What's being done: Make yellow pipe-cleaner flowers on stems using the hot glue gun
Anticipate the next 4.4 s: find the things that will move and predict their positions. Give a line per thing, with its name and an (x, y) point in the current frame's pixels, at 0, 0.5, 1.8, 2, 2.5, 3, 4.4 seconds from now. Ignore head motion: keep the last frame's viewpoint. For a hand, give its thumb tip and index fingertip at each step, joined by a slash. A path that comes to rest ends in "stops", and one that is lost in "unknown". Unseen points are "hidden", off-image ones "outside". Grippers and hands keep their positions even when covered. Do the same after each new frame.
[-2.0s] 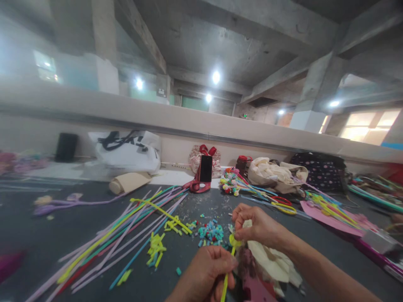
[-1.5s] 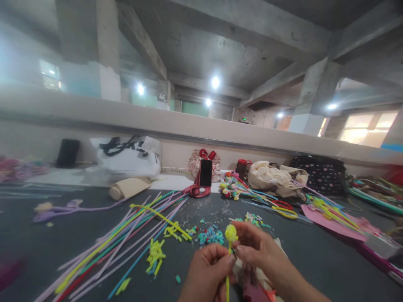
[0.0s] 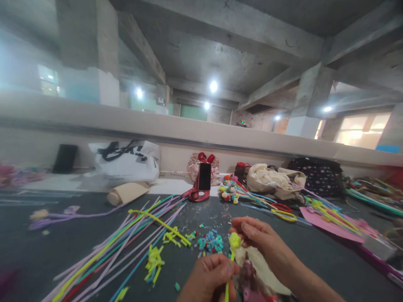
yellow pipe-cleaner flower on stem: (234, 247) (233, 250) (240, 254) (241, 254) (237, 251) (236, 261) (216, 239)
left hand: (234, 262)/(236, 275) (234, 263)/(237, 276) (236, 266)/(241, 285) (236, 265)/(239, 285) (235, 263)/(238, 280) (242, 264)/(238, 282) (221, 247)/(216, 253)
right hand: (242, 226)/(234, 225) (233, 242)/(225, 232) (247, 267)/(230, 243) (246, 277)/(231, 250) (244, 268)/(227, 241) (233, 246)/(227, 248) (221, 259)/(222, 269)

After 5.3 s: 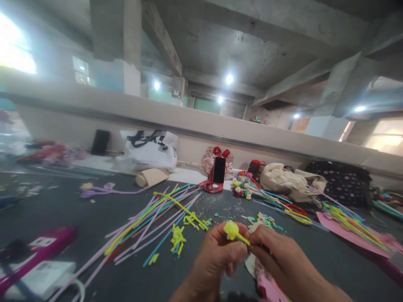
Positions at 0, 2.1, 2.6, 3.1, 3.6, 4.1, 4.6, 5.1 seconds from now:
yellow pipe-cleaner flower on stem: (235, 233) (241, 232) (248, 238) (249, 239) (259, 254) (267, 259) stops
left hand: (248, 247)/(246, 234) (248, 243)/(240, 251) (256, 250)/(246, 261) (257, 252)/(247, 262) (260, 269)/(251, 275) (266, 272)/(259, 280) (264, 278)/(254, 289) (267, 280)/(263, 287)

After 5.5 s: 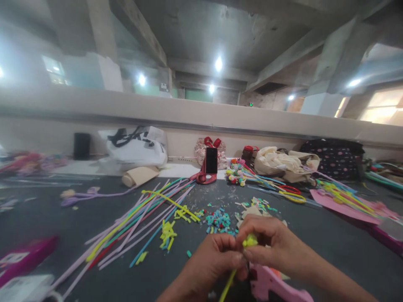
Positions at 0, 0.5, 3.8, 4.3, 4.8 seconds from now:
yellow pipe-cleaner flower on stem: (248, 245) (233, 224) (230, 248) (242, 235) (236, 233)
left hand: (250, 264)/(251, 266) (234, 230)/(235, 241) (232, 269)/(229, 269) (237, 258)/(243, 252) (223, 254)/(235, 246)
right hand: (247, 255)/(239, 251) (255, 234)/(256, 239) unknown

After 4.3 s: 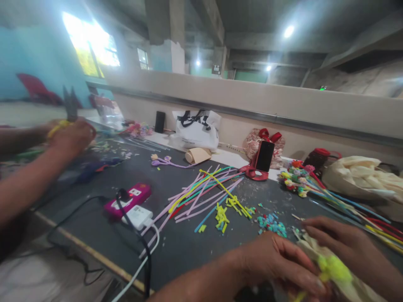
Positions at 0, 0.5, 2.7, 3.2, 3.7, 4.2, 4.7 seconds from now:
yellow pipe-cleaner flower on stem: (331, 271) (322, 263) (324, 265) (262, 206) (269, 213) (266, 214) (275, 223)
pile of short yellow pipe-cleaner pieces: (222, 217) (221, 217) (228, 227) stops
short yellow pipe-cleaner piece: hidden hidden (242, 203) (280, 214) (277, 220) hidden hidden
left hand: (326, 296)/(325, 288) (306, 281)/(312, 274) (306, 287)/(311, 282) (266, 212)/(265, 218) (275, 222)/(274, 233) (272, 222)/(271, 234) (281, 236)/(275, 241)
right hand: (296, 227)/(292, 229) (229, 212)/(228, 215) (243, 204)/(241, 202) (281, 215)/(283, 222) (277, 225)/(281, 230) (294, 231)/(297, 243) (281, 239)/(283, 236)

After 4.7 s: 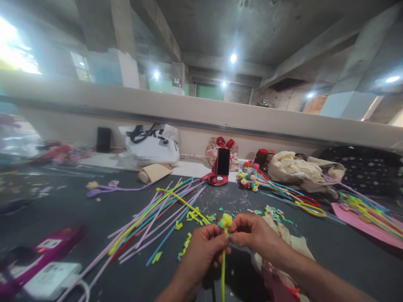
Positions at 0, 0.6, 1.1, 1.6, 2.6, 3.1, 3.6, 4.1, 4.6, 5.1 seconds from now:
yellow pipe-cleaner flower on stem: (226, 226) (223, 221) (225, 224) (224, 223) (215, 217) (214, 217) (238, 236) (250, 239) (247, 223) (264, 244)
pink hot glue gun: (277, 283) (277, 283) (277, 283) (277, 283) (277, 283) (277, 283) (286, 295) (310, 286) (311, 290) (318, 299)
short yellow pipe-cleaner piece: hidden hidden hidden hidden (223, 224) (221, 224) (247, 250) (257, 253) (256, 235) hidden
left hand: (231, 236)/(227, 243) (227, 226)/(226, 240) (228, 231)/(227, 241) (225, 228)/(228, 234) (224, 224)/(220, 232) (224, 225)/(219, 232) (248, 246)/(245, 253) (259, 247)/(253, 253) (258, 231)/(253, 237) (271, 254)/(267, 258)
right hand: (229, 239)/(232, 236) (241, 232)/(240, 234) (235, 218)/(236, 223) (238, 225)/(243, 232) (223, 224)/(226, 231) (222, 222)/(223, 229) outside/(292, 299) outside/(304, 294) outside outside

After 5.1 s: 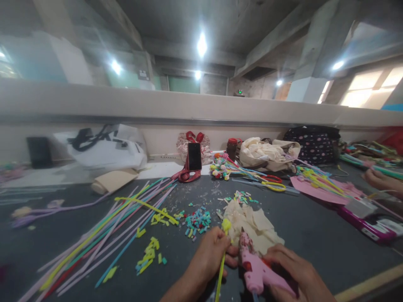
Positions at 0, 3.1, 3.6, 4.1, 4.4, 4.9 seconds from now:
yellow pipe-cleaner flower on stem: (226, 230) (209, 219) (206, 215) (216, 223) (218, 226) (231, 245)
pink hot glue gun: (257, 270) hidden hidden (236, 261) stops
short yellow pipe-cleaner piece: hidden hidden (215, 225) (223, 237) (224, 241) hidden
left hand: (231, 238)/(229, 242) (212, 226)/(216, 244) (210, 222)/(213, 240) (219, 231)/(220, 254) (222, 234)/(222, 257) (230, 255)/(233, 267)

